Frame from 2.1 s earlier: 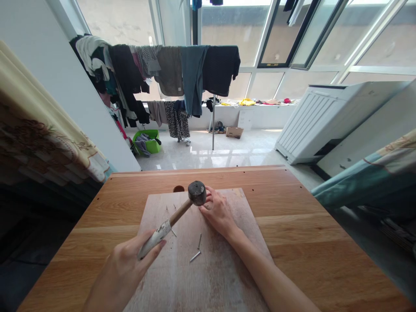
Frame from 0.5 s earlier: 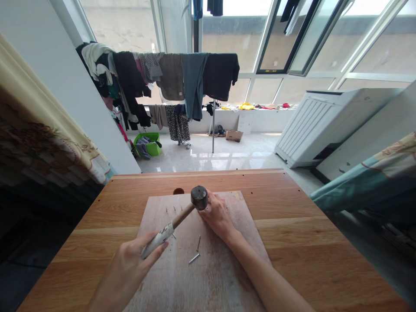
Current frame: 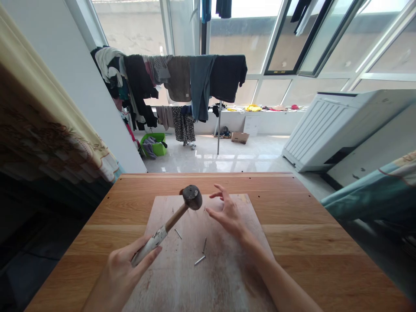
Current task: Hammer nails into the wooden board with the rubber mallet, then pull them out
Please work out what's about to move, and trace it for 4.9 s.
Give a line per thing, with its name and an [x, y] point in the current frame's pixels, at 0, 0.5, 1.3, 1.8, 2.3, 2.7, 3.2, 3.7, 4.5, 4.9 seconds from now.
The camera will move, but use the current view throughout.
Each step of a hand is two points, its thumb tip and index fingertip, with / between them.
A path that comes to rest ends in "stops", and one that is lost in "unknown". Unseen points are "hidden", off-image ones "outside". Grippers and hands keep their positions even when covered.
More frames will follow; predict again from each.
rubber mallet with white grip: [169, 224] [146, 236] [145, 241] [149, 239] [148, 239] [148, 240] [149, 240] [151, 240] [152, 237] [177, 223]
steel nail: [205, 246] [209, 228] [214, 206] stops
left hand: [160, 248]/[159, 245] [135, 262]/[137, 255] [135, 267]/[136, 259] [139, 264]/[139, 257] [138, 265]/[136, 258] [138, 267]/[138, 258] [139, 267]/[139, 259] [142, 265]/[140, 259] [142, 262]/[141, 256] [168, 247]/[166, 243]
right hand: [211, 206]/[213, 187] [202, 241]/[200, 250] [217, 207]/[213, 208] [217, 209]/[214, 209] [218, 210]/[214, 211] [217, 209]/[213, 210] [216, 209]/[213, 211] [215, 210]/[212, 198] [216, 210]/[213, 191] [216, 210]/[214, 190]

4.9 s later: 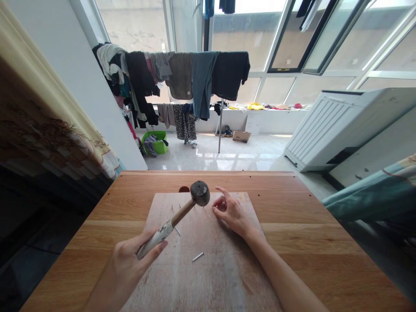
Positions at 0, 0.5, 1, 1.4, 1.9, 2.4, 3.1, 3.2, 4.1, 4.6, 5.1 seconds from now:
rubber mallet with white grip: [175, 220] [192, 218] [191, 218] [167, 221] [145, 238] [140, 242] [141, 244] [141, 243] [154, 239] [155, 239] [172, 224]
steel nail: [198, 257] [198, 257] [198, 257] [198, 257] [195, 259] [208, 235] [223, 208] stops
left hand: [165, 243]/[164, 239] [180, 236]/[179, 238] [180, 238]/[177, 241] [158, 246]/[156, 240] [133, 265]/[135, 254] [128, 271]/[129, 257] [129, 272]/[131, 259] [129, 273]/[130, 259] [143, 264]/[143, 254] [144, 265]/[143, 254] [163, 247]/[161, 241]
right hand: [215, 208]/[213, 188] [217, 209]/[213, 188] [216, 208]/[214, 188] [216, 208]/[216, 185] [201, 258]/[196, 261] [220, 241]/[214, 243] [223, 209]/[222, 211] [223, 203]/[223, 204] [222, 206]/[223, 207] [225, 208]/[221, 199] [225, 208]/[222, 198]

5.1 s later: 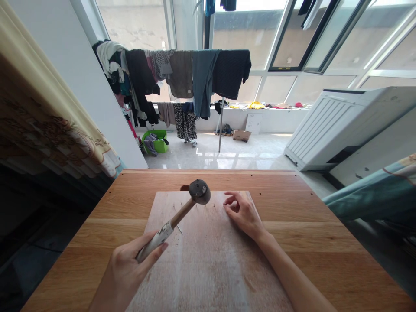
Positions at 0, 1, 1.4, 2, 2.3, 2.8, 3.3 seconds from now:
rubber mallet with white grip: [174, 222] [203, 211] [202, 210] [201, 211] [203, 211] stops
left hand: [166, 245]/[164, 239] [192, 229]/[188, 234] [193, 227]/[187, 232] [192, 227]/[187, 232] [193, 228]/[190, 231] stops
right hand: [227, 206]/[224, 196] [227, 205]/[226, 201] [228, 206]/[225, 202] [228, 205]/[225, 201] [228, 205]/[227, 203] stops

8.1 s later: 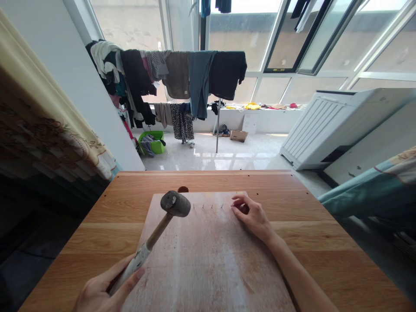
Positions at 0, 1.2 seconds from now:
rubber mallet with white grip: [151, 242] [213, 215]
left hand: [144, 267]/[144, 257] [204, 232]/[200, 235]

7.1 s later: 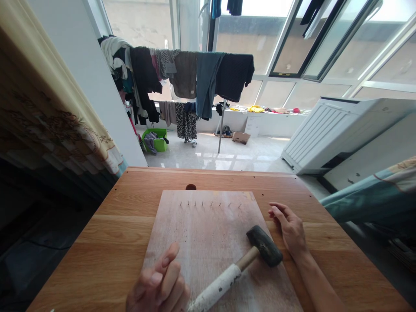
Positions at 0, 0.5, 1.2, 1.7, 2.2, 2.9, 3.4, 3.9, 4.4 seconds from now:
pale wooden board: [211, 249] [211, 249] [211, 251] [240, 247] [299, 250] [299, 249] [237, 241] [214, 237] [214, 239]
left hand: [160, 276]/[163, 270] [167, 280]/[171, 258] [159, 283]/[158, 251] [184, 279]/[189, 249] [263, 300]/[260, 255] [268, 308]/[268, 275] unknown
right hand: [273, 207]/[269, 205] [274, 207]/[270, 205] [273, 213]/[271, 206] [312, 236]/[305, 232] [406, 276]/[398, 276] [392, 279]/[389, 273] [317, 271]/[319, 258] [288, 253]/[287, 245] [244, 171]/[245, 158]

